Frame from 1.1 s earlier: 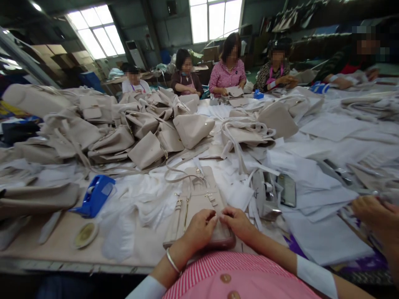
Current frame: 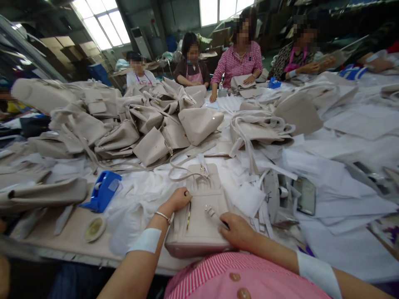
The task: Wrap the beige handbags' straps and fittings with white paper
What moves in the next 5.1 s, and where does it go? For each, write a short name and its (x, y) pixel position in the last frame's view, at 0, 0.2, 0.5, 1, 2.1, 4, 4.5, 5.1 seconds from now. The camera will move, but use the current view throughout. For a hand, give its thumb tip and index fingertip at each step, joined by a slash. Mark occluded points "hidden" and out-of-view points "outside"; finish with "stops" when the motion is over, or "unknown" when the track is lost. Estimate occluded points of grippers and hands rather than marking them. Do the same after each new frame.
beige handbag with gold zipper and buckle: (198, 218) (199, 213) (206, 206) (245, 203) stops
small white wrapping paper sheet: hidden hidden hidden hidden (224, 213) (232, 197) (230, 199) (229, 200)
left hand: (189, 198)/(190, 198) (190, 192)/(191, 193) (195, 190)/(195, 189) (228, 203)/(227, 205) (224, 222)/(227, 216) (232, 199)/(231, 196) (236, 200)/(230, 199) (234, 201)/(228, 202)
right hand: (222, 228)/(222, 227) (221, 230)/(223, 231) (224, 226)/(227, 231) (241, 210)/(240, 213) (232, 219)/(227, 213) (233, 192)/(235, 200) (233, 197)/(243, 206) (233, 194)/(235, 201)

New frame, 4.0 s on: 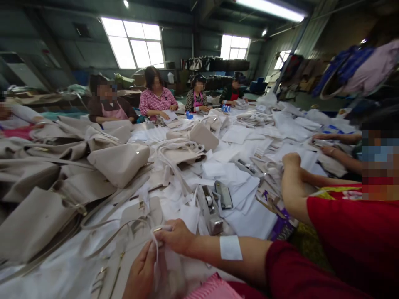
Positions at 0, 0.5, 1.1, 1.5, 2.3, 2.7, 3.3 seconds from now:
small white wrapping paper sheet: (158, 241) (156, 246) (151, 250) (151, 258) (150, 254) (155, 250) (161, 245)
left hand: (156, 244)/(160, 239) (160, 243)/(161, 243) (155, 248)/(156, 249) unknown
right hand: (156, 235)/(160, 243) (158, 240)/(169, 246) (151, 240)/(159, 245) (154, 262)/(152, 257) (177, 228)/(176, 230) (219, 220)/(218, 224) (217, 244)/(219, 250)

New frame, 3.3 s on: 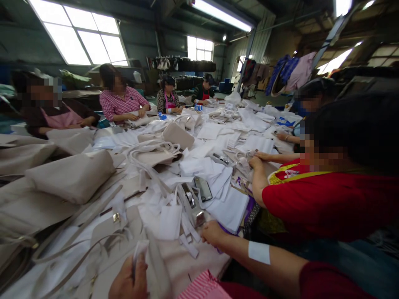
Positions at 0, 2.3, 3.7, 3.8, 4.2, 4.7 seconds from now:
small white wrapping paper sheet: (141, 252) (137, 262) (135, 277) (135, 276) (136, 281) (135, 271)
left hand: (144, 257)/(147, 257) (128, 269)/(144, 263) (131, 282)/(138, 296) (134, 281)/(139, 296) (137, 286)/outside (137, 293)/outside
right hand: (200, 235)/(202, 240) (137, 248)/(145, 251) (133, 283)/(140, 285) (135, 277)/(145, 281) (132, 281)/(136, 281) (131, 270)/(134, 271)

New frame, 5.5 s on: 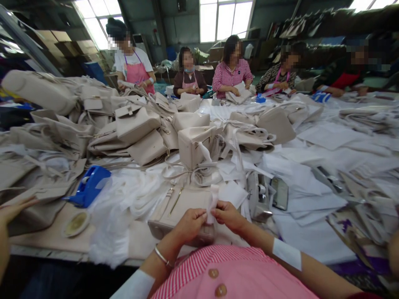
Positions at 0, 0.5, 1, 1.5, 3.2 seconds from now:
left hand: (209, 216)/(213, 223) (209, 217)/(213, 218) (209, 214)/(211, 218) (213, 213)/(212, 213) (206, 216)/(212, 213)
right hand: (212, 212)/(210, 212) (209, 216)/(207, 213) (217, 207)/(214, 208) (269, 203)/(268, 207) (220, 214)/(215, 212)

